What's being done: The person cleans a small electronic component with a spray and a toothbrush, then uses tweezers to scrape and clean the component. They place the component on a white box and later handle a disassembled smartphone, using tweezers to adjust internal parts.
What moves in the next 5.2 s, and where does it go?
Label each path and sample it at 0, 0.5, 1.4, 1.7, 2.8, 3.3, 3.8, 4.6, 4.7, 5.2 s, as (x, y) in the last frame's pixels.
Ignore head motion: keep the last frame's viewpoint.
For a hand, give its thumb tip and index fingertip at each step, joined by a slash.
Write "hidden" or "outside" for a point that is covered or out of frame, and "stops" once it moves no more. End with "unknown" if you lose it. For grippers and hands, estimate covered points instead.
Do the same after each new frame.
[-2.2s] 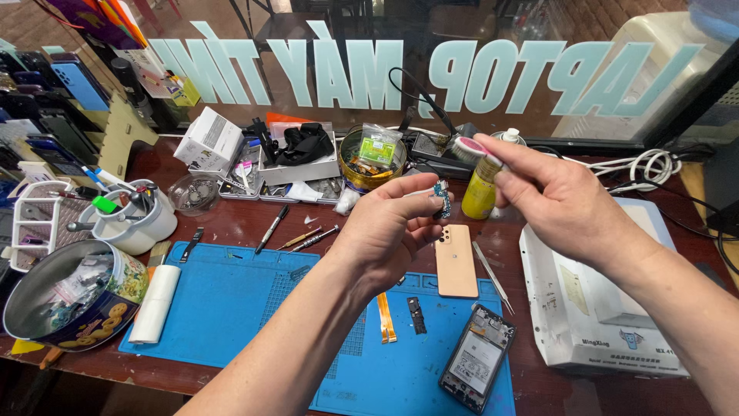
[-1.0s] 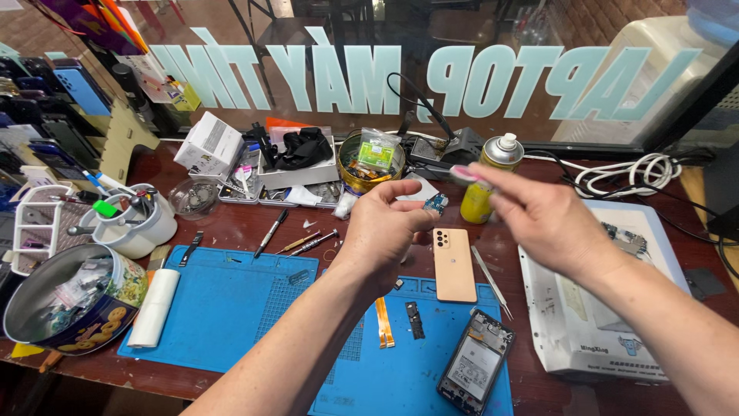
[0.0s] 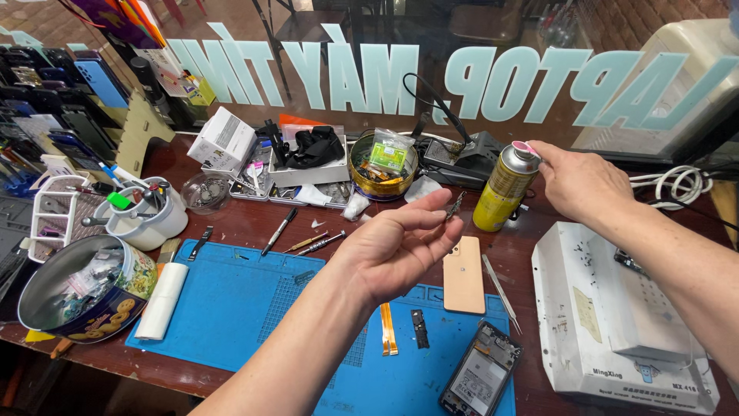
small blue circuit board: (454, 207) (460, 204) (444, 205) (443, 207) (431, 206) (434, 211) (447, 203) (438, 219) (439, 219) (449, 247)
pink and white toothbrush: (531, 153) (529, 152) (497, 188) (460, 190) (460, 192) (556, 156) (531, 151) (522, 153) (528, 153) (494, 267)
left hand: (437, 214)/(446, 194) (445, 195)/(451, 204) (427, 203)/(434, 203) (429, 203)/(437, 205) (417, 206)/(426, 202) (417, 212)/(427, 214) (434, 215)/(443, 220) (443, 225)/(439, 221) (441, 231)/(432, 215) (450, 255)/(446, 253)
right hand: (540, 167)/(528, 145) (538, 166)/(526, 144) (497, 209)/(480, 164) (485, 212)/(466, 170) (481, 225)/(462, 181) (554, 174)/(551, 151) (540, 164)/(527, 145) (530, 170)/(520, 144) (531, 173)/(532, 138) (494, 285)/(484, 242)

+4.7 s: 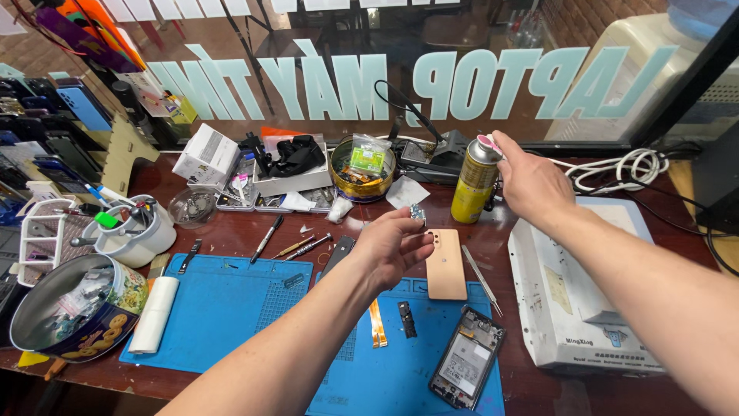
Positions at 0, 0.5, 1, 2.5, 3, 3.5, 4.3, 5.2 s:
small blue circuit board: (417, 214) (427, 239) (440, 240) (436, 225) (435, 230) (410, 224) (404, 268) (389, 281)
pink and white toothbrush: (493, 146) (467, 252) (472, 233) (455, 210) (474, 203) (508, 291) (508, 349) (489, 259)
left hand: (418, 224)/(410, 210) (428, 246)/(425, 245) (438, 248)/(438, 247) (438, 236)/(432, 231) (434, 240)/(430, 237) (407, 230)/(407, 226) (402, 264)/(402, 269) (389, 276)/(392, 282)
right hand: (498, 165)/(496, 132) (468, 270)/(458, 231) (475, 254)/(458, 217) (463, 228)/(444, 194) (475, 228)/(457, 194) (492, 265)/(488, 262) (486, 313)/(489, 306) (488, 276)/(488, 263)

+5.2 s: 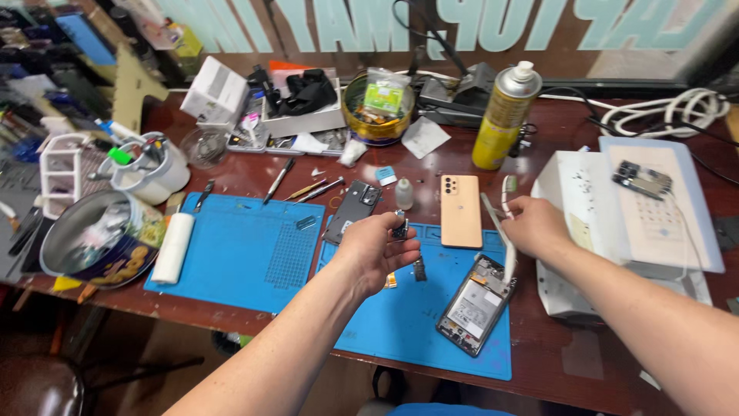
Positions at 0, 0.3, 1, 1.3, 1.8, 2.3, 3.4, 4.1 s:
small blue circuit board: (400, 224) (364, 235) hidden hidden hidden hidden hidden hidden
long metal tweezers: (499, 231) (495, 219) (464, 170) (414, 151) (399, 146) (397, 114) (474, 92) (470, 172)
left hand: (400, 219)/(403, 225) (363, 227)/(368, 230) (322, 197)/(322, 206) (303, 174)/(305, 174) (309, 176)/(311, 173) (373, 143)/(371, 133) (353, 129)/(345, 110) (363, 230)/(367, 220)
right hand: (505, 223)/(506, 210) (494, 197)/(495, 186) (464, 194)/(473, 191) (395, 170)/(400, 169) (385, 167)/(381, 168) (371, 136)/(375, 141) (439, 114)/(445, 123) (448, 189)/(447, 199)

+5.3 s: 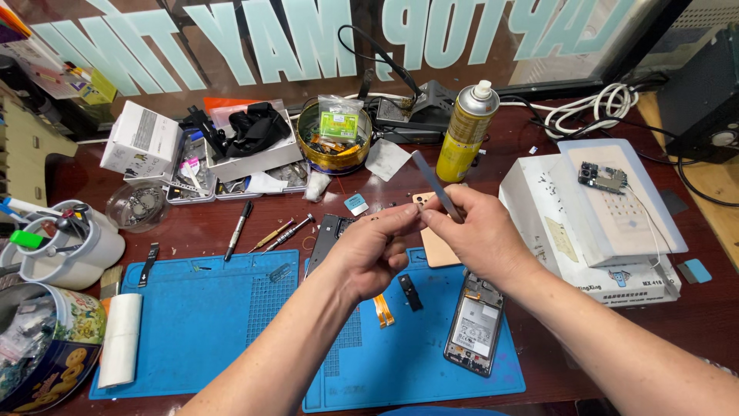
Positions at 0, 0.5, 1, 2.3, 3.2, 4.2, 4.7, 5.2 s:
small blue circuit board: hidden hidden hidden hidden hidden (424, 218) (429, 213) (434, 158)
long metal tweezers: (440, 191) (539, 115) (541, 156) (549, 153) (545, 32) (537, 35) (528, 34) (556, 25)
left hand: (411, 207)/(424, 207) (410, 200)/(410, 188) (418, 193)/(422, 192) (461, 204)/(462, 181) (412, 203)/(420, 208) (433, 203)/(441, 202) (436, 199)/(444, 200) (435, 168)/(435, 156)
right hand: (426, 215)/(427, 213) (510, 132)/(480, 155) (486, 169)/(472, 170) (506, 182)/(499, 174) (507, 57)/(513, 60) (506, 58)/(511, 59) (500, 64)/(506, 63) (512, 51)/(517, 50)

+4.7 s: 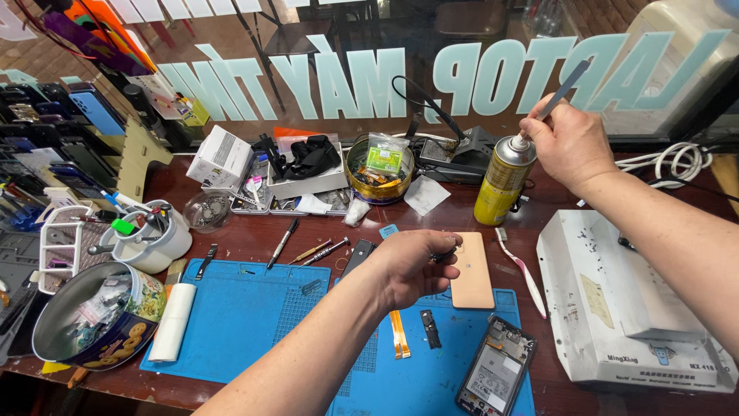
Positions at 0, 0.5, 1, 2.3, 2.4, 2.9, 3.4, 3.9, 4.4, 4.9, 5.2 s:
small blue circuit board: (443, 254) (448, 205) (449, 225) (448, 209) (448, 212) (443, 227) (440, 233) (445, 233) (435, 229) (441, 230) (458, 228)
long metal tweezers: (557, 98) (583, 93) (568, 94) (593, 127) (591, 147) (576, 185) (565, 195) (562, 196) (544, 191) (549, 187) (575, 187)
left hand: (451, 242)/(459, 244) (447, 213)/(450, 203) (449, 229)/(452, 222) (452, 220)/(449, 211) (457, 221)/(457, 209) (452, 230)/(454, 226) (451, 233)/(454, 231) (449, 235)/(452, 224) (441, 231)/(447, 221) (445, 230)/(452, 220) (463, 230)/(470, 219)
right hand: (528, 123)/(535, 122) (539, 112)/(545, 112) (536, 116)/(542, 118) (542, 133)/(537, 135) (538, 151)/(528, 155) (515, 190)/(509, 192) (493, 201)/(494, 205) (487, 201)/(489, 204) (489, 197)/(490, 202) (499, 195)/(498, 200) (507, 195)/(506, 200)

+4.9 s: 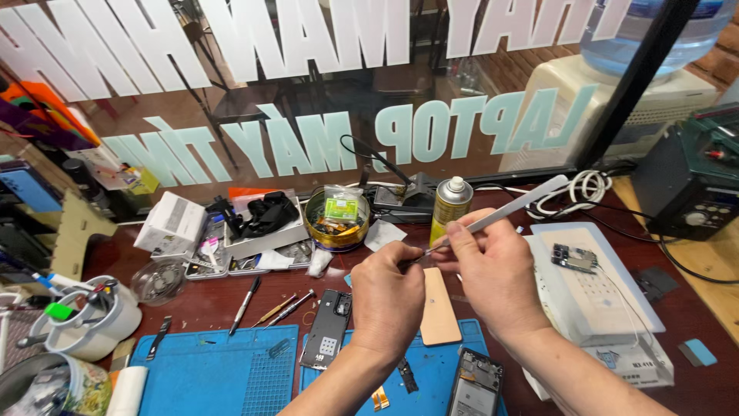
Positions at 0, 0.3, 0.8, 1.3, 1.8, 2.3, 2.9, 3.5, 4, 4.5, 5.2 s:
small blue circuit board: (410, 262) (425, 259) (427, 264) (428, 272) (427, 269) (454, 246) (474, 250) (448, 249) (446, 253) (467, 252) (477, 254)
long metal tweezers: (497, 215) (517, 214) (517, 217) (516, 224) (515, 228) (557, 223) (606, 224) (578, 236) (582, 236) (597, 229) (606, 236)
left hand: (414, 262)/(419, 252) (430, 260)/(434, 249) (432, 263)/(435, 256) (434, 270)/(437, 263) (434, 269)/(437, 264) (462, 251)/(471, 242) (479, 255)/(475, 235) (451, 262)/(444, 225) (460, 260)/(445, 238) (484, 258)/(467, 244) (489, 263)/(474, 244)
right hand: (457, 226)/(456, 230) (463, 225)/(463, 229) (470, 228)/(471, 232) (470, 233)/(470, 234) (480, 228)/(475, 231) (530, 213)/(504, 223) (557, 225)/(541, 229) (529, 237)/(523, 230) (526, 236)/(526, 231) (538, 234)/(539, 228) (553, 236)/(546, 234)

